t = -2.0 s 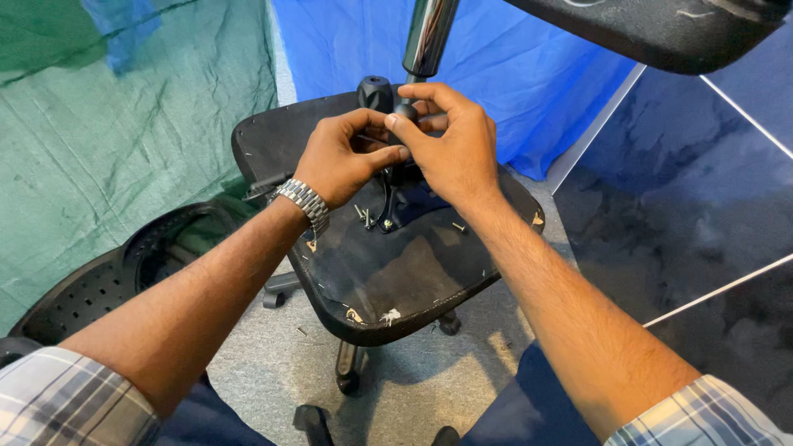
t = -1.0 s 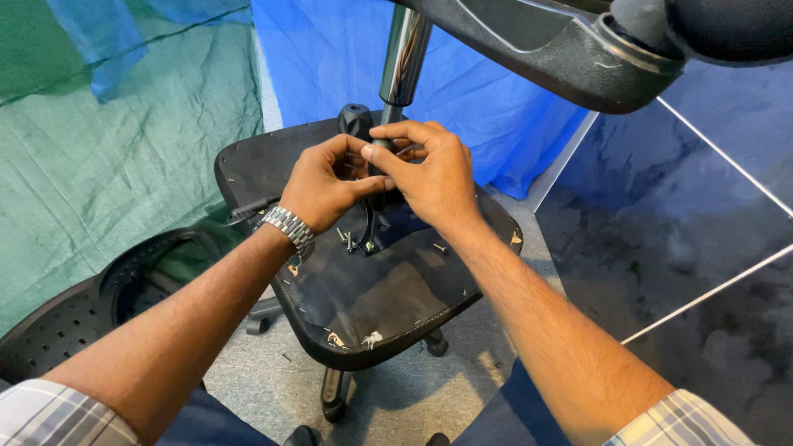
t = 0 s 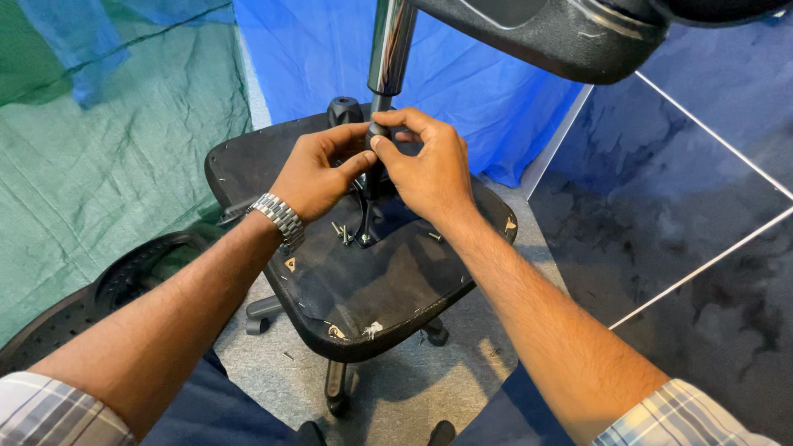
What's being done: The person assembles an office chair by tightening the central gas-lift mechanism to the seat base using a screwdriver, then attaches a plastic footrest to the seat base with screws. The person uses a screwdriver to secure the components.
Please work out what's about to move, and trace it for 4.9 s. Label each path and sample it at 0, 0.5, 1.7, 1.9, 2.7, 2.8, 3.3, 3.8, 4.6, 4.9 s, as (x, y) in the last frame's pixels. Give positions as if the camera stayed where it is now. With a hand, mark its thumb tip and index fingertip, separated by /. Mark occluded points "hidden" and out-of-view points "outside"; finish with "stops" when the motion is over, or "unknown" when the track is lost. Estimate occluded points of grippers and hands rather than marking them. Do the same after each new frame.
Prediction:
left hand: (372, 156)/(379, 129) (377, 162)/(375, 123) (375, 168)/(364, 149) (375, 169)/(366, 126) (370, 163)/(374, 130) (366, 162)/(373, 134) (375, 164)/(367, 134) (373, 159)/(372, 141) (382, 162)/(369, 139) (375, 156)/(379, 131)
right hand: (377, 138)/(378, 118) (374, 137)/(382, 106) (358, 138)/(385, 127) (368, 140)/(378, 125) (366, 141)/(373, 122) (371, 142)/(375, 117) (370, 134)/(387, 124) (362, 140)/(381, 121) (365, 134)/(391, 122) (373, 134)/(381, 117)

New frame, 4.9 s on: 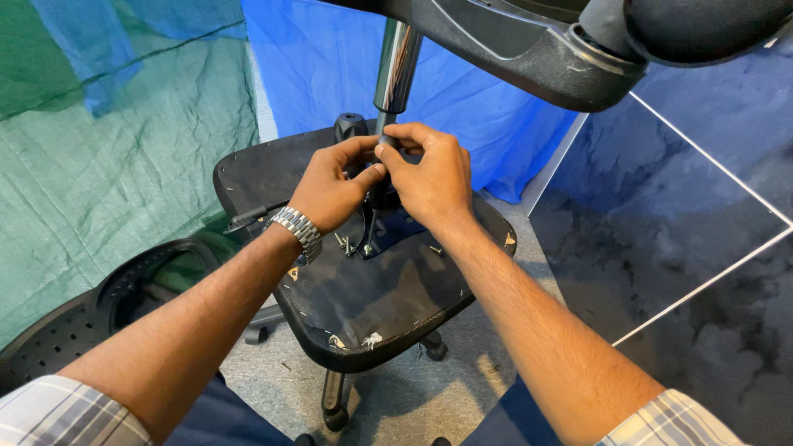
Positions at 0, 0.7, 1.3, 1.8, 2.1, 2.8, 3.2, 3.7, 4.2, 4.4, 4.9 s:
left hand: (382, 168)/(387, 143) (381, 167)/(370, 121) (384, 176)/(367, 124) (384, 176)/(371, 139) (382, 171)/(379, 136) (382, 169)/(381, 146) stops
right hand: (381, 147)/(389, 129) (381, 150)/(383, 127) (376, 152)/(378, 128) (371, 148)/(390, 136) (379, 146)/(381, 126) (378, 148)/(389, 113) (372, 147)/(390, 133) (371, 150)/(390, 130) (379, 149)/(389, 131) (374, 149)/(382, 131) (370, 151)/(386, 123)

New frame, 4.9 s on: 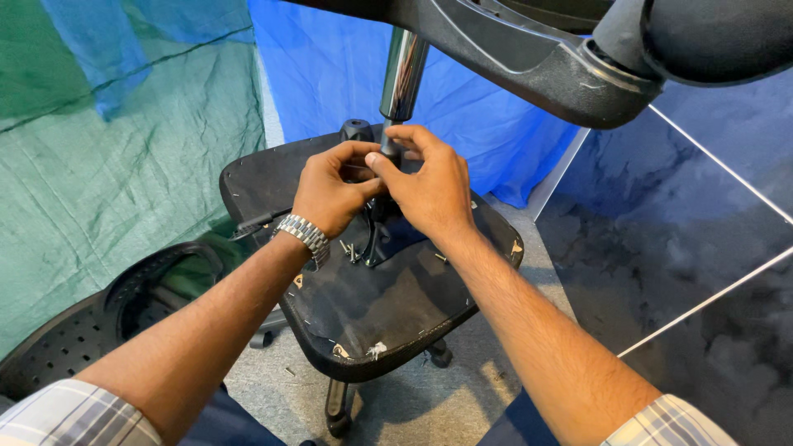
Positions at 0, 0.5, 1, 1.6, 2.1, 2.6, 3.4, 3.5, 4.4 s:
black-handled screwdriver: (384, 178) (383, 195) (404, 205) (432, 218) (437, 219) (446, 212) (439, 233) (425, 238) (434, 252)
small silver screw: (370, 260) (373, 259) (387, 260) (397, 260) (466, 228) stops
left hand: (386, 179)/(381, 154) (386, 189)/(380, 164) (368, 259)/(379, 234) (389, 267)/(390, 237) (316, 205)/(313, 187) (278, 223)/(270, 210) (316, 238)/(317, 204) (342, 252)/(344, 225) (354, 260)/(355, 233)
right hand: (374, 158)/(390, 130) (374, 177)/(386, 152) (397, 203)/(411, 168) (426, 215)/(444, 183) (431, 213)/(454, 181) (436, 205)/(459, 176) (415, 237)/(430, 228) (404, 250)/(422, 242) (416, 258)/(430, 252)

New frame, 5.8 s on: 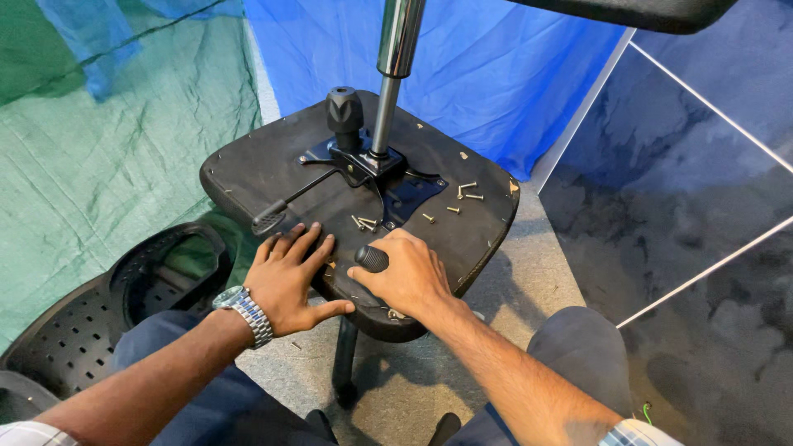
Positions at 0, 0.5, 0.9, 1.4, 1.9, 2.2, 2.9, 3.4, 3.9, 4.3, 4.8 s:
black-handled screwdriver: (375, 260) (383, 274) (414, 277) (441, 271) (462, 241) (488, 219) (434, 212) (407, 235) (410, 265) (421, 264) (422, 268)
black chair seat with gas lift: (362, 202) (361, 195) (362, 197) (369, 196) (358, 198) (354, 202) (342, 204) (339, 214) (343, 218) stops
left hand: (349, 311)/(328, 235) (369, 316)/(363, 238) (351, 309)/(360, 268) (251, 222)/(235, 199) (234, 223)/(240, 241) (265, 247)/(273, 259) (347, 274)/(349, 288) (385, 297)/(388, 319) (418, 307)/(420, 319) (370, 285)/(378, 310) (262, 260)/(271, 268)
right hand: (352, 274)/(367, 257) (369, 292)/(372, 262) (400, 291)/(396, 263) (437, 277)/(425, 260) (463, 258)/(457, 235) (473, 229)/(485, 218) (420, 222)/(430, 211) (392, 253)/(406, 244) (397, 285)/(406, 267) (403, 284)/(415, 266) (403, 284)/(410, 256)

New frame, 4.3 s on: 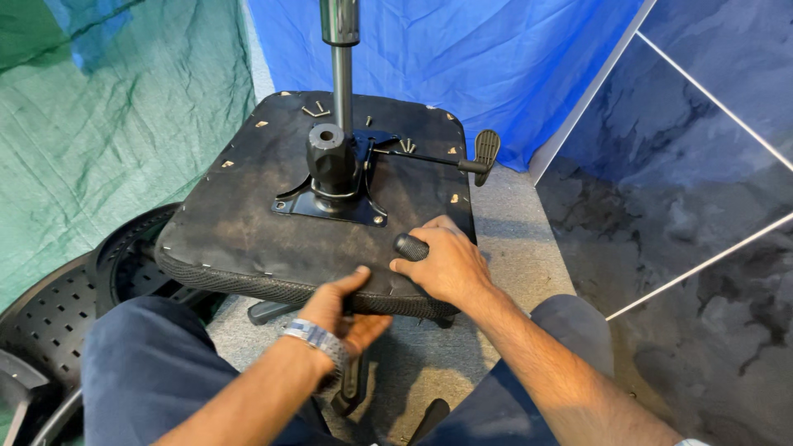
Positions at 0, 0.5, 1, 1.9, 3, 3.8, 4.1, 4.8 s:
black-handled screwdriver: (413, 248) (413, 251) (420, 263) (421, 210) (396, 158) (403, 156) (400, 152) (396, 153)
black chair seat with gas lift: (331, 202) (334, 207) (332, 216) (329, 236) stops
small silver screw: (378, 221) (378, 221) (378, 221) (378, 221) (384, 254) stops
left hand: (362, 269)/(370, 294) (253, 244)/(263, 253) (257, 269)/(271, 277) (368, 222)/(369, 218) (398, 170)/(408, 144) (397, 175)/(402, 150) (397, 171)/(401, 149) (394, 152)/(399, 128)
right hand: (394, 267)/(407, 250) (394, 267)/(402, 240) (400, 278)/(409, 255) (403, 212)/(397, 208) (378, 153)/(393, 98) (384, 145)/(405, 96) (381, 130)/(401, 95) (381, 129)/(394, 89)

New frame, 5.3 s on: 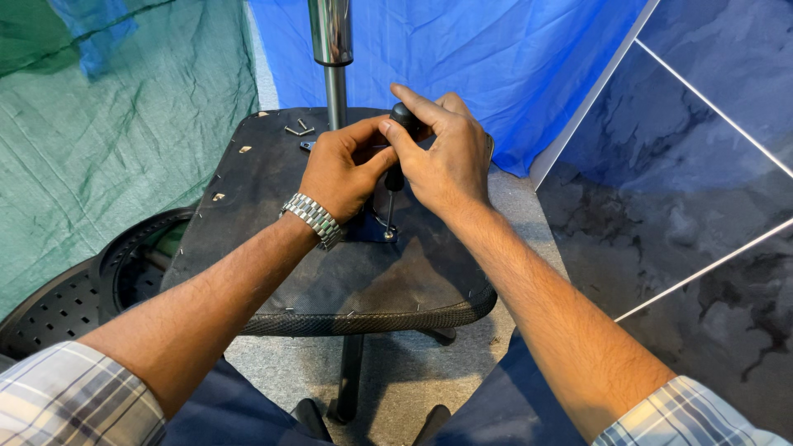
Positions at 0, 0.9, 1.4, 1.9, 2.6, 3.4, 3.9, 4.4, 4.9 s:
left hand: (397, 149)/(399, 123) (402, 151)/(399, 122) (409, 149)/(402, 124) (413, 148)/(400, 120) (401, 145)/(392, 125) (414, 148)/(404, 128) (419, 153)/(411, 106) (409, 142)/(393, 126) (406, 144)/(403, 97)
right hand: (385, 126)/(396, 88) (392, 128)/(403, 86) (396, 129)/(405, 89) (399, 131)/(405, 90) (388, 143)/(406, 93) (401, 131)/(397, 87) (402, 124)/(405, 90) (391, 121)/(400, 90) (409, 122)/(409, 79)

